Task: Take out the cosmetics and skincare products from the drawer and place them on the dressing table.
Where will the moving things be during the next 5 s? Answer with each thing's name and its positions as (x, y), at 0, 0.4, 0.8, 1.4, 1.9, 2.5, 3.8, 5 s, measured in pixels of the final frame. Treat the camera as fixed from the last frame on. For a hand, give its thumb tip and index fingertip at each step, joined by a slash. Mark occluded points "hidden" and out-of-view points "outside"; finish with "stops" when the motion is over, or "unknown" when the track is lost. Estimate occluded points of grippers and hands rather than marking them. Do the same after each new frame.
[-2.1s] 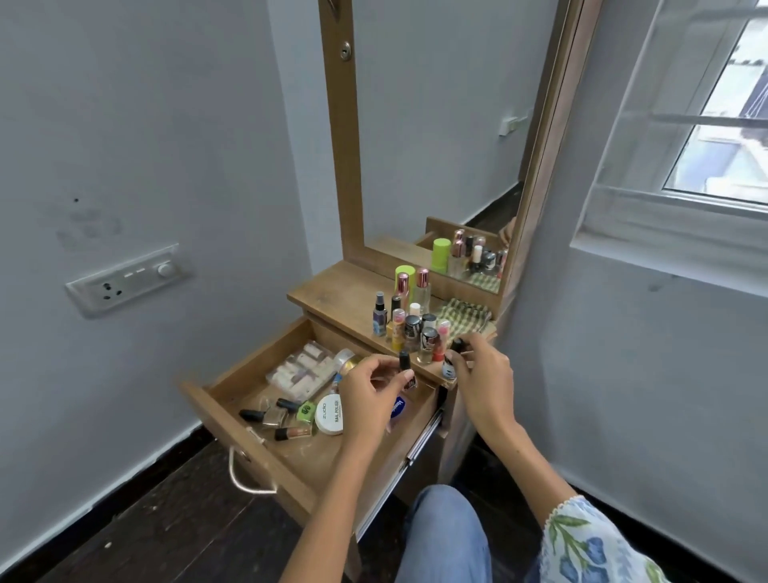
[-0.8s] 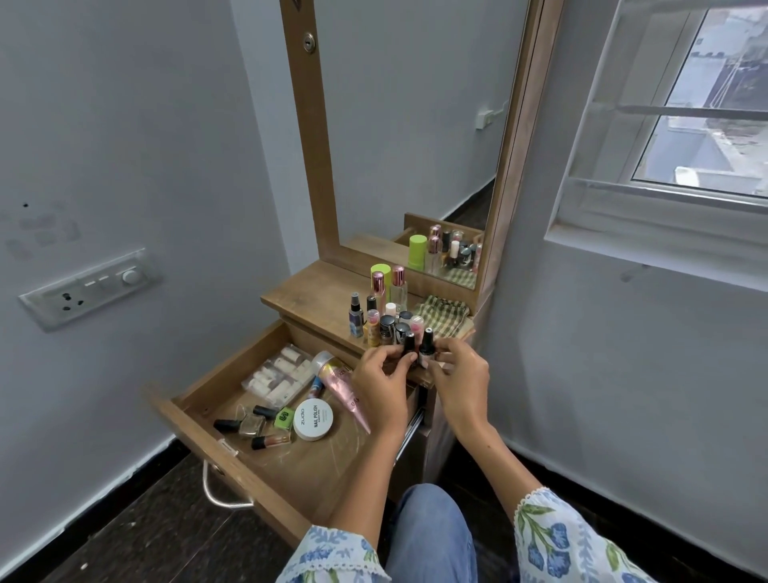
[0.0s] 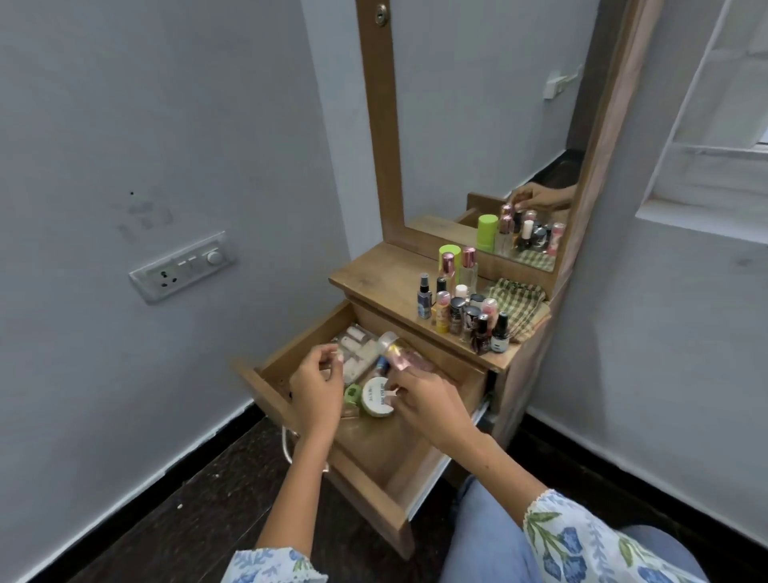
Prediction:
slim peach bottle with black cap: (348, 412) (343, 420) (346, 387) (337, 358) (334, 357) (386, 319) (418, 302) (414, 301)
green nail polish bottle with black cap: (350, 394) (350, 394) (350, 394) (350, 394) (352, 397) (437, 351) (511, 264) hidden
left hand: (337, 356)/(338, 347) (320, 375)/(329, 352) (334, 365)/(341, 351) (335, 365)/(332, 358) (331, 364)/(331, 354) (397, 319)/(389, 305) (427, 323)/(416, 307) (350, 341)/(343, 325)
right hand: (386, 396)/(383, 382) (351, 412)/(350, 404) (359, 384)/(352, 381) (357, 365)/(360, 349) (350, 398)/(360, 383) (426, 370)/(434, 346) (500, 288)/(509, 268) (449, 286)/(445, 276)

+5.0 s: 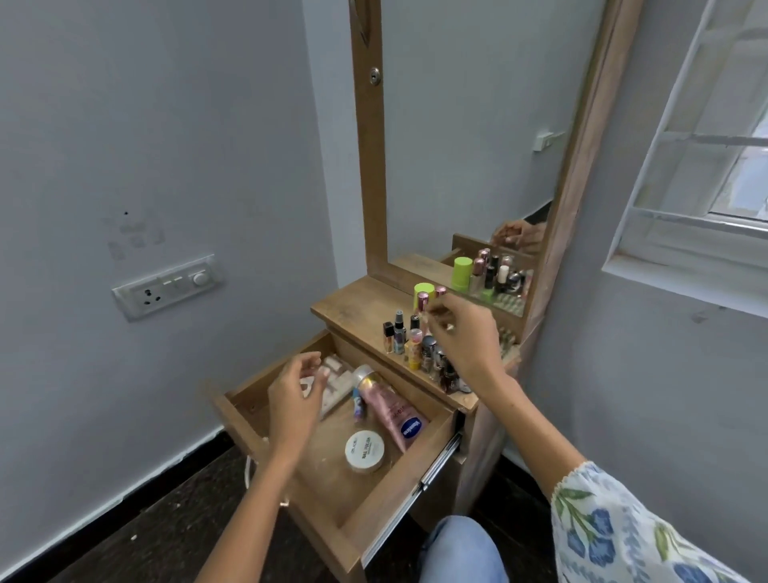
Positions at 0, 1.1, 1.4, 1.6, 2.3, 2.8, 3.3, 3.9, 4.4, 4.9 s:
square beige nail polish bottle: hidden (303, 397) (320, 382) (327, 381) (332, 370) (378, 331) stops
blue and purple lip balm stick: (358, 405) (358, 405) (358, 405) (358, 405) (353, 403) (398, 402) (390, 362) (398, 341) (395, 335) (395, 335)
pink Vaseline lotion tube: (390, 408) (390, 408) (390, 408) (390, 408) (390, 408) (390, 408) (390, 408) (390, 408) (390, 408) (375, 400)
left hand: (321, 371)/(316, 355) (303, 399)/(298, 387) (324, 389)/(314, 383) (333, 389)/(321, 381) (338, 379)/(327, 373) (383, 338)/(373, 332) (372, 347)/(360, 333) (391, 378)/(396, 345) (362, 390)/(361, 359) (348, 407)/(348, 377)
right hand: (420, 324)/(417, 314) (307, 417)/(309, 400) (351, 399)/(343, 385) (366, 408)/(364, 409) (355, 408)/(362, 405) (398, 402)/(400, 377) (394, 359)/(394, 342) (409, 321)/(400, 320) (375, 364)/(378, 364) (387, 422)/(393, 411)

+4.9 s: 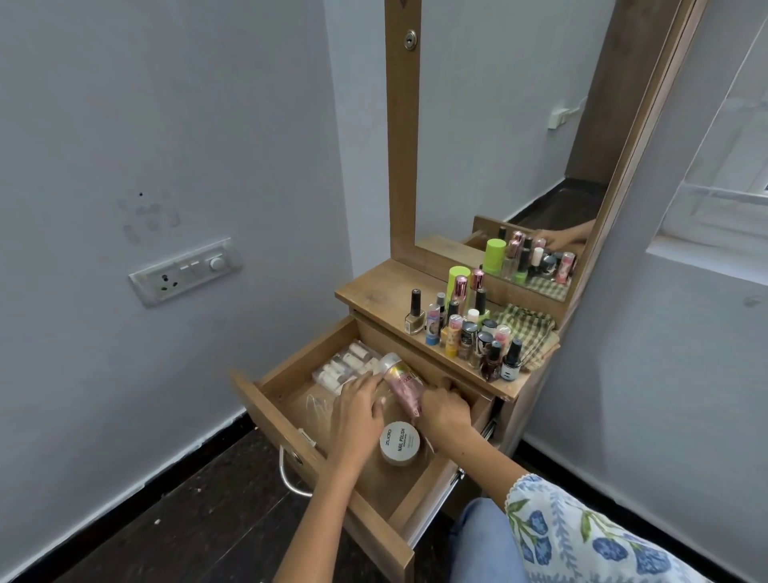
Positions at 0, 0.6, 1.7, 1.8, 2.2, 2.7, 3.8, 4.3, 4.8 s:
pink Vaseline lotion tube: (407, 388) (384, 383) (383, 279) (383, 269) (406, 261) stops
round white jar: (400, 442) (400, 442) (400, 442) (400, 442) (400, 442) (400, 442) (390, 422) (392, 417) (393, 416)
clear plastic box of false nails: (346, 369) (346, 369) (346, 369) (346, 369) (346, 369) (346, 369) (357, 369) (323, 314) (369, 291)
left hand: (382, 397)/(380, 365) (385, 406)/(371, 355) (404, 303)/(378, 297) (404, 295)/(376, 290) (414, 292)/(391, 282) (383, 325)/(376, 312) (372, 395)/(344, 362) (334, 337)/(306, 316) (375, 314)/(357, 294)
right hand: (420, 411)/(425, 400) (410, 380)/(396, 352) (441, 359)/(434, 343) (442, 360)/(434, 345) (437, 371)/(428, 356) (390, 437)/(397, 411) (382, 435)/(395, 406) (380, 430)/(395, 402) (380, 424)/(396, 399)

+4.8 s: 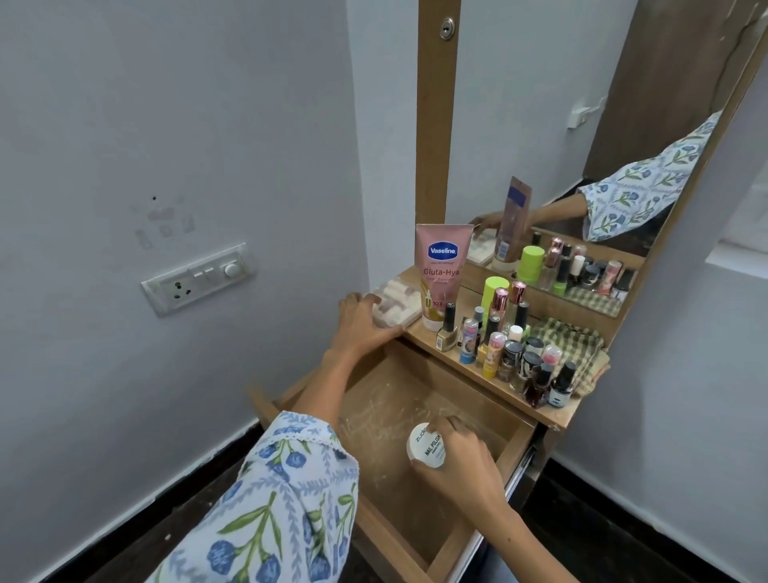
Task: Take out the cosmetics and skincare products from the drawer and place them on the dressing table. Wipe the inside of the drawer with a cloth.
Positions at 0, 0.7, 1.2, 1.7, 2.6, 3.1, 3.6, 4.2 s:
round white jar: (428, 446) (426, 438) (382, 309) (397, 299) (409, 296) stops
green checkered cloth: (574, 351) (574, 351) (574, 351) (574, 351) (574, 351) (574, 351) (580, 346) (583, 333)
left hand: (402, 329)/(381, 305) (368, 371)/(356, 337) (350, 389)/(343, 363) (348, 390)/(344, 373) (387, 421)/(371, 383) (569, 466)/(565, 406) (586, 449)/(568, 391) (589, 453)/(569, 395)
right hand: (411, 452)/(426, 423) (412, 447)/(425, 420) (380, 323)/(384, 297) (380, 324)/(381, 294) (417, 407)/(414, 368) (587, 392)/(574, 364) (575, 378)/(568, 359) (609, 342)/(606, 336)

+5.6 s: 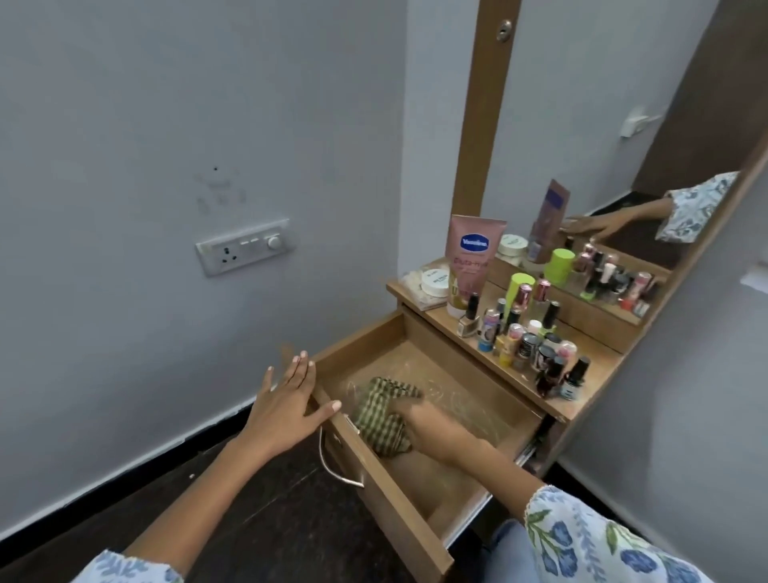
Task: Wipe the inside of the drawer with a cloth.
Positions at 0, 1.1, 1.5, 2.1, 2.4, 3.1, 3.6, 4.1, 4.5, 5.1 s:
green checkered cloth: (384, 415) (395, 397) (378, 378) (364, 394) (358, 383) (432, 385) (444, 390) (404, 354) (368, 383) (403, 457)
left hand: (339, 398)/(312, 355) (337, 404)/(317, 363) (338, 406)/(327, 368) (338, 407)/(325, 370) (339, 405)/(328, 369) (342, 408)/(328, 371) (353, 421)/(342, 382) (353, 425)/(344, 385) (353, 429)/(341, 386) (367, 446)/(344, 397)
right hand: (404, 423)/(386, 406) (384, 420)/(371, 390) (376, 390)/(370, 363) (355, 420)/(336, 397) (346, 399)/(337, 378) (434, 401)/(435, 373) (419, 409)/(434, 380) (387, 366)/(396, 347) (364, 405)/(346, 384) (418, 475)/(381, 460)

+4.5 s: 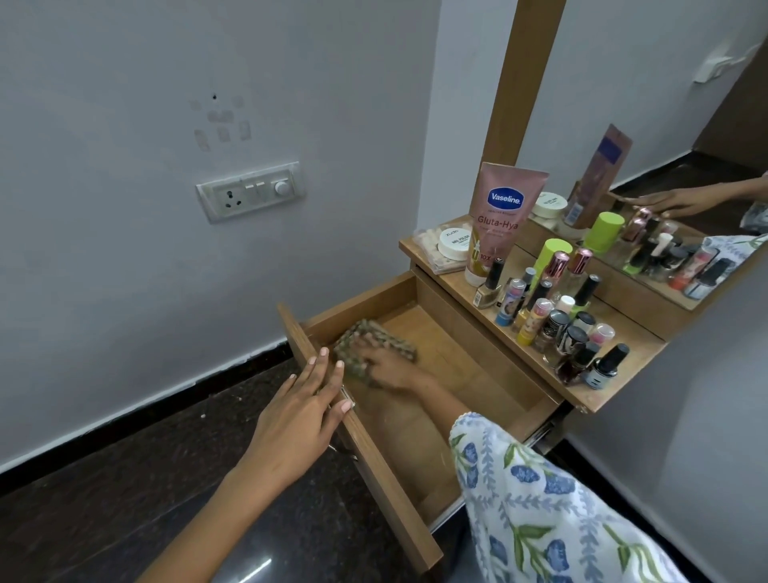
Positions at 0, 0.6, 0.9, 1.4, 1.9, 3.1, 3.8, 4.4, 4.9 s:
green checkered cloth: (371, 347) (401, 428) (445, 377) (405, 413) (445, 392) (424, 418) (440, 418) (455, 381) (465, 382)
left hand: (347, 398)/(338, 351) (360, 417)/(341, 363) (367, 422)/(346, 365) (372, 419)/(361, 367) (369, 425)/(358, 369) stops
right hand: (365, 370)/(349, 346) (416, 448)/(379, 429) (446, 390)/(433, 358) (413, 442)/(395, 389) (441, 428)/(434, 372) (420, 452)/(414, 404) (427, 427)/(439, 423) (436, 393)/(461, 393) (406, 375)/(450, 353)

